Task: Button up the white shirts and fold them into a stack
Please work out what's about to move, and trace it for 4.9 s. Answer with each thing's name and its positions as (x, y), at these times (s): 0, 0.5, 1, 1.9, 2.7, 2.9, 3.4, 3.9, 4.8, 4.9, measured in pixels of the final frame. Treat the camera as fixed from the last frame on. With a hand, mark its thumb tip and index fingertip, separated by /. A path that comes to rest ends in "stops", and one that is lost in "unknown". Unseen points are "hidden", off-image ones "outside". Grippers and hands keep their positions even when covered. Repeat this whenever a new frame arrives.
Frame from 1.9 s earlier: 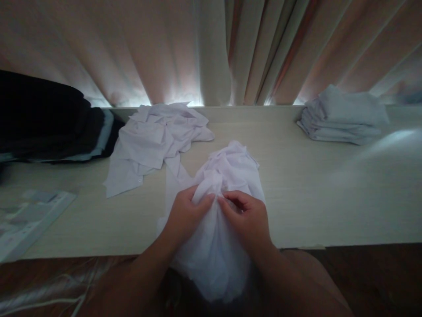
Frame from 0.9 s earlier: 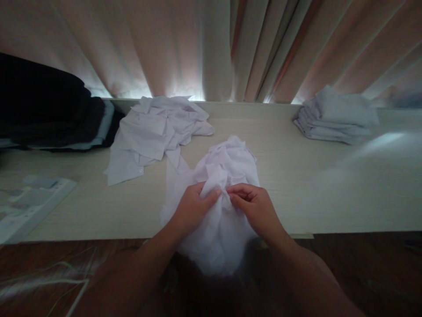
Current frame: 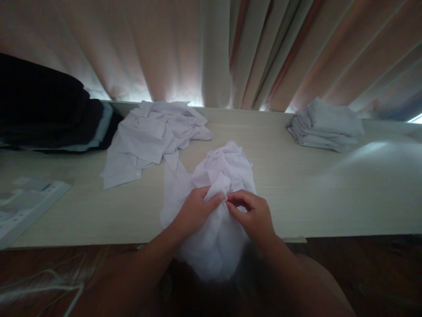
white long-sleeved shirt: (220, 210) (220, 210) (218, 211) (218, 210) (217, 209) (217, 209) (216, 210) (215, 209) (216, 224) (217, 223)
left hand: (224, 195)/(224, 199) (221, 190)/(220, 190) (221, 193)/(215, 207) (218, 195)/(216, 203) (220, 198)/(220, 193) (219, 197)/(218, 195) (212, 195)/(213, 197) (204, 194)/(201, 202) (195, 185)/(198, 172) (202, 182)/(203, 168)
right hand: (229, 204)/(227, 201) (228, 198)/(226, 196) (224, 196)/(221, 194) (223, 198)/(221, 194) (225, 195)/(223, 200) (221, 206)/(221, 209) (220, 211)/(222, 215) (225, 206)/(227, 210) (241, 192)/(245, 186) (243, 193)/(247, 185)

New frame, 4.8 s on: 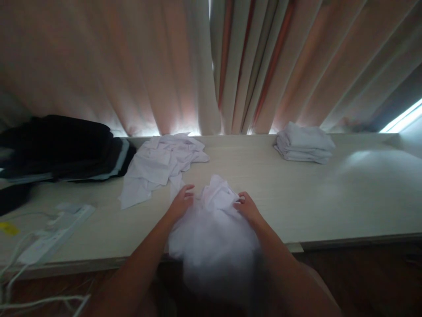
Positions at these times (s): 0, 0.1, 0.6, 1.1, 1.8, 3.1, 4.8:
white long-sleeved shirt: (214, 233) (214, 232) (218, 229) (224, 248) outside outside (222, 206)
left hand: (195, 201)/(197, 190) (201, 198)/(201, 186) (216, 195)/(217, 192) (203, 211)/(205, 214) (163, 260)/(168, 247) (177, 295)/(185, 267) (198, 151)/(195, 152)
right hand: (233, 204)/(237, 199) (235, 204)/(238, 198) (240, 199)/(244, 197) (242, 217)/(234, 184) (215, 256)/(225, 248) (244, 252)/(251, 245) (271, 159)/(277, 160)

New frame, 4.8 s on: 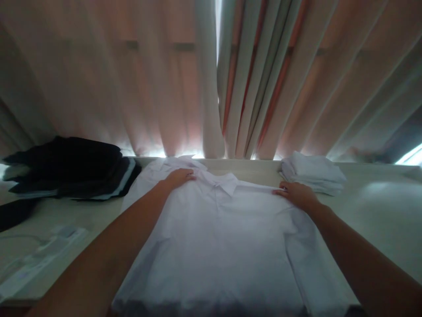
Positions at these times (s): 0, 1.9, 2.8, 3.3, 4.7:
white long-sleeved shirt: (221, 242) (226, 254) (206, 245) (204, 247) (208, 248)
left hand: (199, 177)/(197, 177) (201, 247)/(202, 252) (215, 241)/(214, 248) (198, 226)/(198, 232) (199, 225)/(198, 228)

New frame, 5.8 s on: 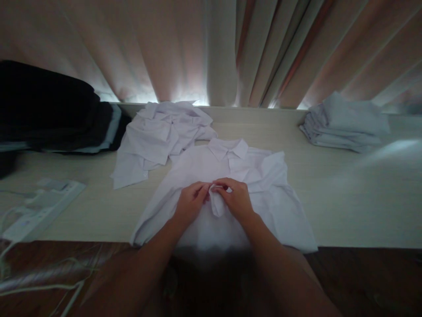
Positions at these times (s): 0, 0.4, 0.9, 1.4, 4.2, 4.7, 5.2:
white long-sleeved shirt: (223, 201) (223, 201) (223, 200) (221, 200) (241, 201) (244, 203) (237, 202)
left hand: (209, 186)/(214, 191) (212, 188)/(212, 192) (211, 195)/(206, 203) (210, 193)/(208, 200) (216, 187)/(214, 193) (218, 192)/(218, 194) (219, 191)/(221, 180)
right hand: (215, 187)/(212, 184) (218, 189)/(213, 189) (212, 197)/(205, 201) (214, 194)/(206, 196) unknown

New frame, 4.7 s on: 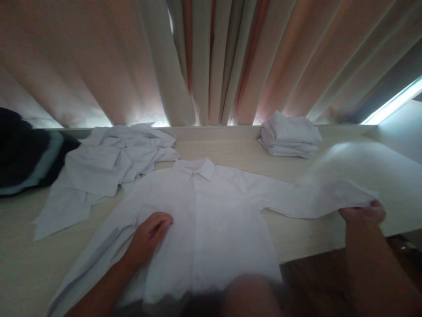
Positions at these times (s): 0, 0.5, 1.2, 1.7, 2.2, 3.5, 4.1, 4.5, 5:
white long-sleeved shirt: (201, 229) (190, 230) (190, 234) (193, 230) (195, 227) (187, 232) (183, 238) (176, 249) (165, 259)
left hand: (169, 222)/(173, 223) (177, 218)/(181, 204) (154, 214)/(160, 201) (155, 211)/(160, 204) (156, 210)/(160, 203) (120, 217)/(124, 201) outside outside (119, 288)/(142, 264)

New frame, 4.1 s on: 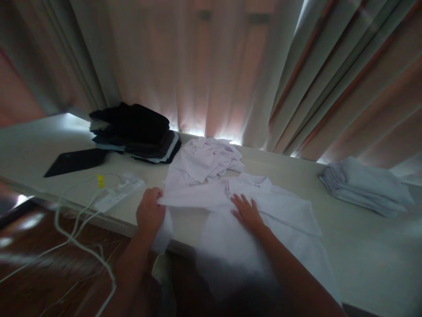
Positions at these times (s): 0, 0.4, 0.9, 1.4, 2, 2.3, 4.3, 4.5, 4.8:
left hand: (158, 205)/(163, 194) (134, 196)/(132, 179) (225, 240)/(239, 232) (241, 210)/(240, 208) (238, 203)/(240, 201) (226, 202)/(227, 190) (224, 194)/(220, 194) (217, 191)/(217, 195) (217, 191)/(214, 193)
right hand: (233, 211)/(232, 199) (233, 211)/(232, 199) (234, 210)/(231, 206) (246, 203)/(245, 208) (248, 205)/(247, 208) unknown

